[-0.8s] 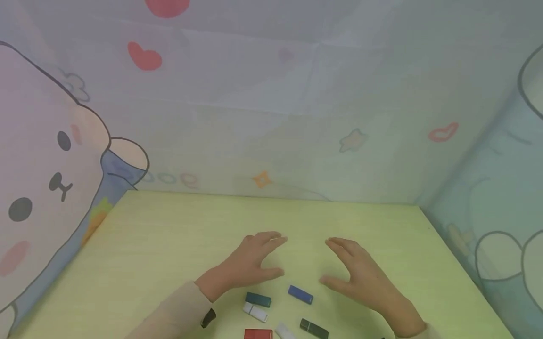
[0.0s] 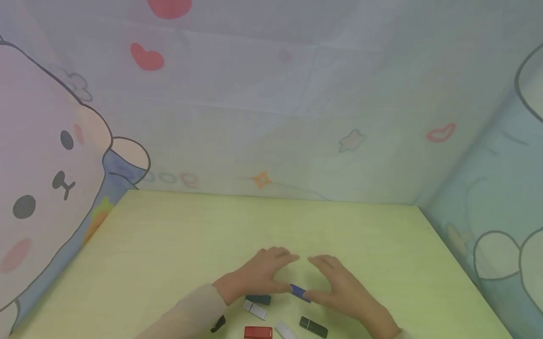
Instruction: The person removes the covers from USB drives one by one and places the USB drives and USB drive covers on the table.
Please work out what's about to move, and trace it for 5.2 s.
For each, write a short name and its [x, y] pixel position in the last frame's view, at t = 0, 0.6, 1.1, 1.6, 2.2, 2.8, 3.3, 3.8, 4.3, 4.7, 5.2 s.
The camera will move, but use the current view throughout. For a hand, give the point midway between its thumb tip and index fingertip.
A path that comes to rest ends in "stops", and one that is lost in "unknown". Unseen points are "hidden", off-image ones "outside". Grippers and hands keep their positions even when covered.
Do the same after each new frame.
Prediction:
blue USB drive: [301, 294] [301, 294] [301, 294] [302, 293] [302, 293] [301, 292] [301, 292] [297, 286] [288, 292] [281, 298] [278, 303]
blue USB cap: [294, 289] [294, 289] [294, 289] [294, 289] [291, 288] [291, 286] [291, 287] [288, 282] [279, 289] [273, 297] [271, 302]
left hand: [292, 265] [294, 276] [292, 280] [291, 283] [292, 285] [291, 287] [290, 287] [287, 280] [283, 288] [278, 295] [276, 301]
right hand: [302, 268] [294, 277] [295, 280] [293, 284] [292, 286] [292, 286] [292, 286] [288, 279] [280, 286] [276, 293] [274, 298]

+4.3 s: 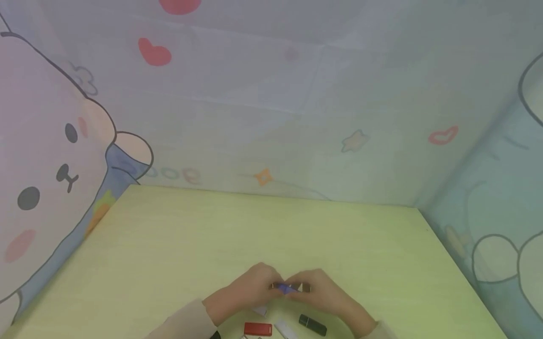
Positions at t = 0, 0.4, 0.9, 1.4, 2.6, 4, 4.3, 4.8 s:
blue USB drive: [289, 289] [282, 295] [280, 300] [278, 303] [278, 303] [280, 266] [278, 249] [272, 228]
blue USB cap: [281, 286] [274, 294] [273, 299] [270, 302] [267, 300] [257, 264] [254, 250] [248, 230]
left hand: [284, 285] [280, 292] [277, 297] [270, 301] [268, 300] [260, 264] [257, 252] [251, 233]
right hand: [281, 284] [277, 290] [275, 295] [272, 297] [270, 299] [273, 263] [272, 248] [267, 228]

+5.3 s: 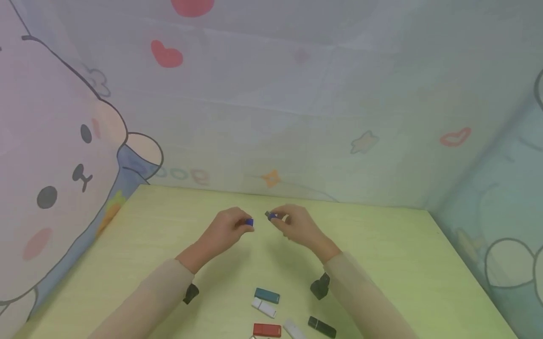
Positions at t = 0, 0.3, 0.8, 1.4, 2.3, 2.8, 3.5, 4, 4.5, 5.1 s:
blue USB drive: [272, 217] [269, 212] [262, 211] [259, 216] [257, 229] [255, 232] stops
blue USB cap: [249, 222] [245, 216] [243, 213] [243, 217] [244, 227] [243, 232] stops
left hand: [253, 223] [249, 219] [246, 216] [247, 218] [245, 225] [245, 229] stops
right hand: [269, 215] [265, 211] [261, 208] [258, 209] [257, 221] [254, 225] stops

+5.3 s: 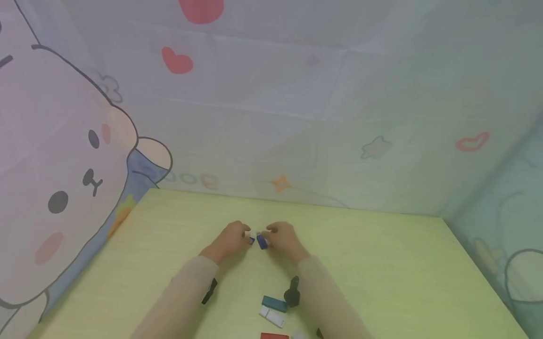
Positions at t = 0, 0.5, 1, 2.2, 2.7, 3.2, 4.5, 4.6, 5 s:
teal USB drive: [277, 304] [277, 304] [277, 304] [277, 304] [277, 304] [274, 301] [272, 300] [273, 300] [273, 292]
left hand: [250, 231] [254, 232] [261, 247] [267, 279] [269, 287] [269, 290] [267, 294] [267, 294] [268, 286]
right hand: [264, 227] [266, 224] [267, 236] [269, 280] [271, 289] [270, 292] [268, 295] [269, 294] [270, 286]

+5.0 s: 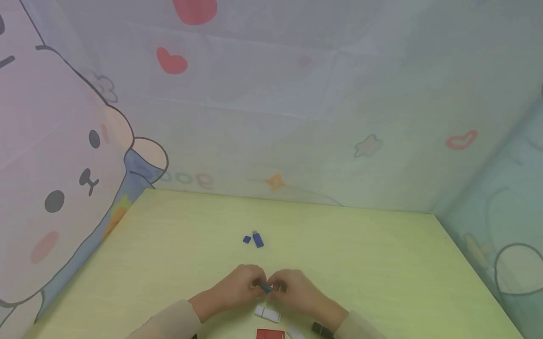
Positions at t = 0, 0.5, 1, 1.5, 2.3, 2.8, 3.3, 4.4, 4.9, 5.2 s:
teal USB drive: [269, 289] [271, 294] [274, 300] [273, 304] [274, 305] [274, 304] [277, 293] [287, 258] [290, 240] [291, 231]
teal USB cap: [263, 287] [264, 291] [268, 299] [267, 303] [268, 304] [268, 302] [270, 290] [276, 255] [276, 239] [275, 232]
left hand: [264, 283] [268, 289] [269, 296] [269, 299] [271, 302] [270, 299] [271, 289] [275, 256] [277, 240] [276, 231]
right hand: [266, 283] [268, 289] [267, 296] [268, 302] [269, 304] [270, 299] [274, 290] [284, 257] [286, 239] [287, 230]

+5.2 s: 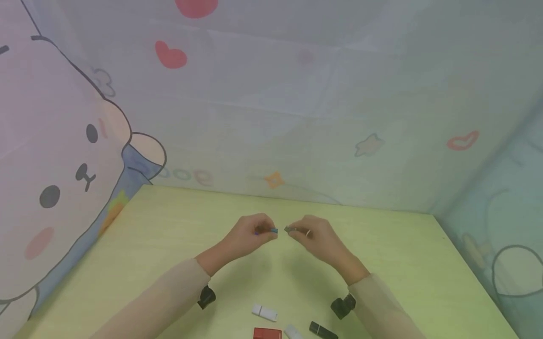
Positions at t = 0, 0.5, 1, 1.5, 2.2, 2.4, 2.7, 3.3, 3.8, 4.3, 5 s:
teal USB drive: [290, 230] [291, 224] [292, 218] [291, 216] [288, 220] [289, 224] [288, 227] [286, 234] [285, 239] stops
teal USB cap: [274, 231] [275, 224] [278, 222] [277, 219] [277, 222] [277, 225] [275, 227] [274, 232] stops
left hand: [275, 230] [275, 223] [278, 220] [277, 218] [276, 220] [276, 222] [274, 225] [272, 229] [272, 233] stops
right hand: [286, 229] [286, 222] [288, 216] [287, 212] [286, 213] [286, 215] [285, 218] [283, 225] [284, 228] stops

